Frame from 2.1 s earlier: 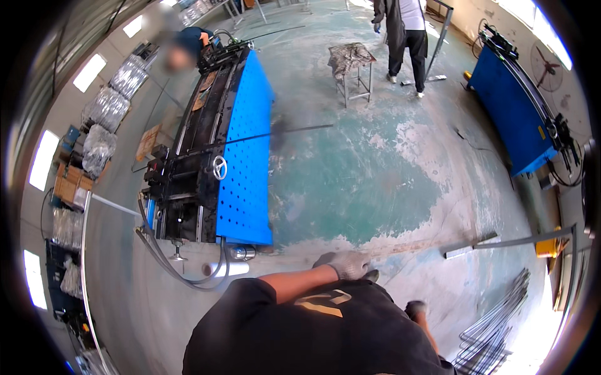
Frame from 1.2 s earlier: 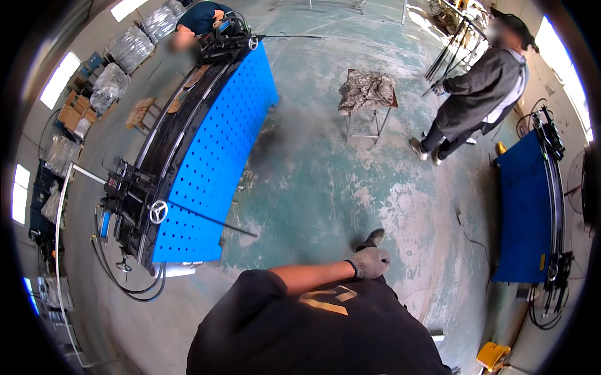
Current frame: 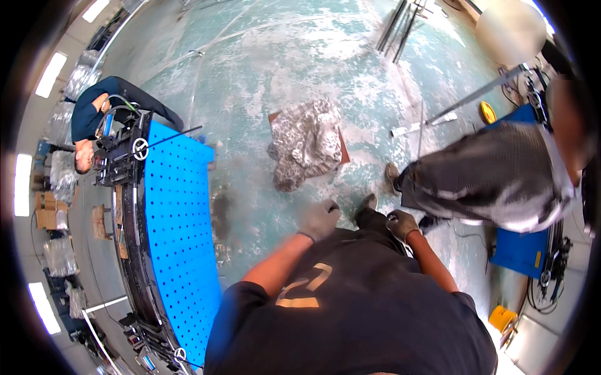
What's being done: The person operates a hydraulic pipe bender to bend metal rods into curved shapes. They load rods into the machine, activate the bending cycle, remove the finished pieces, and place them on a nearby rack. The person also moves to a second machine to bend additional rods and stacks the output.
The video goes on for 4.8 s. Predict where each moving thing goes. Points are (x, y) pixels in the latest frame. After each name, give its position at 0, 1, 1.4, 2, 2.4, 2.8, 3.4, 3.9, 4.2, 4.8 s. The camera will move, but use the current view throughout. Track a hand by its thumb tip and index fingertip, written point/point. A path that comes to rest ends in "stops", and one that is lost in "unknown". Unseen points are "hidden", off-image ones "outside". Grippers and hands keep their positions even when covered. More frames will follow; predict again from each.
left hand: (336, 211)/(335, 209) (379, 158)/(374, 159) (393, 138)/(390, 140) (375, 68)/(374, 72) (336, 44)/(337, 48) (316, 20)/(316, 25) (271, 5)/(272, 7) (259, 12)/(260, 14) stops
right hand: (388, 220)/(390, 216) (425, 202)/(425, 201) (437, 179)/(435, 181) (427, 109)/(428, 110) (394, 54)/(394, 55) (366, 38)/(369, 40) (330, 19)/(331, 20) (308, 10)/(310, 10) (280, 0)/(282, 1) (284, 10)/(285, 10)

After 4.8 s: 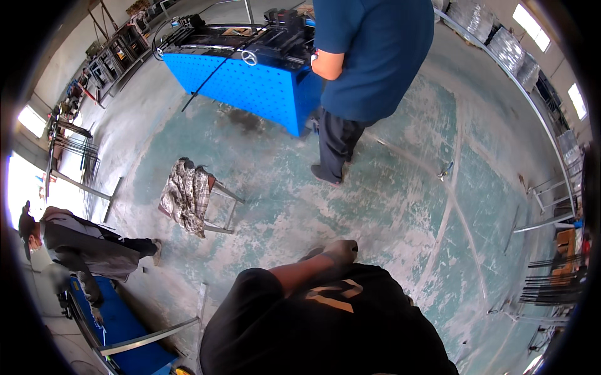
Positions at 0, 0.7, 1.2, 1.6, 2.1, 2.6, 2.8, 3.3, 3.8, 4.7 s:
left hand: (353, 252)/(354, 252) (345, 258)/(346, 258) (359, 280)/(354, 275) (410, 321)/(408, 318) (468, 335)/(466, 334) (487, 344)/(485, 341) (502, 347)/(500, 346) (521, 341)/(519, 340) (525, 344)/(523, 342) (533, 349)/(532, 349)
right hand: (393, 300)/(395, 302) (380, 315)/(380, 316) (367, 330)/(367, 330) (399, 353)/(399, 352) (386, 370)/(381, 369) (440, 372)/(436, 373) outside (463, 369)/(460, 371) (502, 369)/(500, 369) (503, 370)/(502, 370)

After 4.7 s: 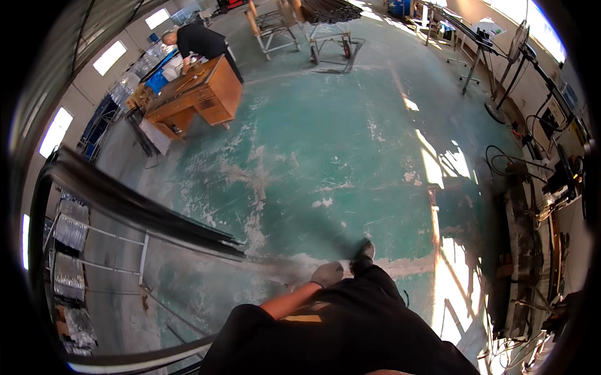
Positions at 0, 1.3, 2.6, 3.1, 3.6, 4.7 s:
bundle of long dark metal rods: hidden hidden hidden hidden outside (347, 21)
left hand: (343, 273)/(342, 273) (316, 62)/(316, 66) (318, 9)/(318, 9) stops
right hand: (405, 323)/(405, 324) (382, 110)/(383, 113) (335, 6)/(338, 7) (334, 4)/(337, 6) (332, 3)/(335, 6) (368, 26)/(371, 27)

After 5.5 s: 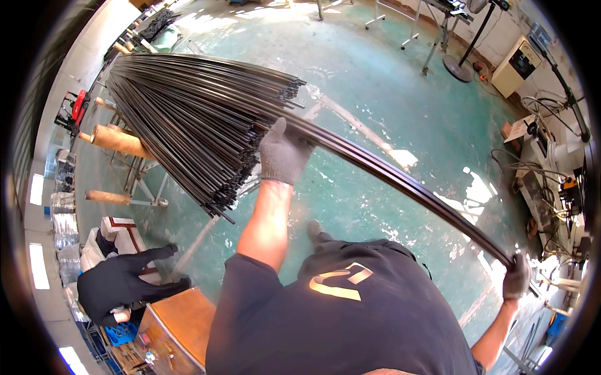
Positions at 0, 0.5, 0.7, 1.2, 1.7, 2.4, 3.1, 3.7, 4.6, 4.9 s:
bundle of long dark metal rods: (324, 139) (417, 195) (449, 196) (500, 219) (552, 224) (573, 197) (582, 210) (582, 195) (581, 202) (581, 201)
left hand: (283, 118)/(298, 116) (401, 165)/(401, 172) (386, 139)/(383, 145) (417, 133)/(419, 139) (564, 130)/(562, 134) (572, 137)/(571, 136) (574, 155)/(573, 155) (573, 151)/(573, 153) (575, 162)/(575, 164) (573, 161)/(572, 164)
right hand: (515, 262)/(515, 258) (461, 228)/(461, 227) (493, 226)/(493, 224) (522, 235)/(522, 240) (541, 258)/(539, 256) (569, 229)/(569, 228) unknown

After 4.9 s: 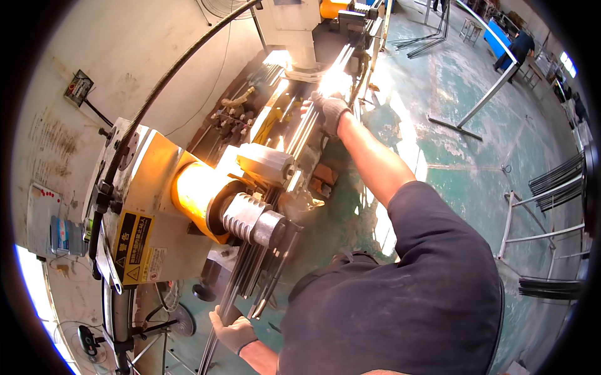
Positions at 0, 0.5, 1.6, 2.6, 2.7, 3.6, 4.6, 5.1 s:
bundle of long dark metal rods: (266, 206) (266, 205) (268, 202) (265, 230) (263, 232) (273, 228) (258, 266) (258, 266)
left hand: (210, 314)/(218, 306) (205, 322)/(210, 313) (204, 327)/(208, 320) (220, 316)/(222, 309) (214, 317)/(216, 308) (250, 350)/(254, 346) outside outside
right hand: (311, 94)/(310, 99) (321, 81)/(326, 83) (315, 81)/(317, 86) (308, 109)/(305, 110) (307, 106)/(305, 107) (338, 74)/(336, 80) (286, 291)/(295, 293) (262, 336)/(268, 337)

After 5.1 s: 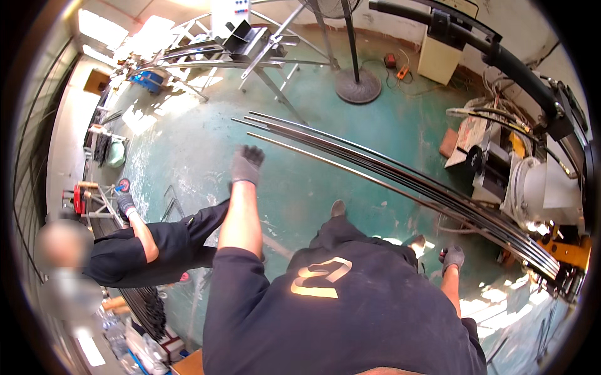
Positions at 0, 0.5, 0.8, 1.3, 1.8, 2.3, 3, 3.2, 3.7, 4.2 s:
bundle of long dark metal rods: (460, 203) (444, 196) (445, 201) (449, 202) (458, 209) (508, 234) (467, 213) (457, 205) (485, 214) (498, 232)
left hand: (238, 145)/(249, 145) (239, 104)/(258, 106) (251, 114)/(268, 114) (287, 119)/(306, 122) (287, 112)/(307, 119) (300, 113)/(317, 125) (295, 116)/(312, 125) (295, 118)/(311, 128) (298, 111)/(317, 124) (303, 121)/(317, 129)
right hand: (450, 240)/(447, 245) (418, 269)/(416, 273) (421, 261)/(419, 265) (479, 237)/(478, 223) (486, 211)/(486, 207) (486, 210)/(479, 209) (490, 213)/(490, 210) (491, 212)/(493, 208) (487, 204)/(485, 200) (479, 222)/(469, 214)

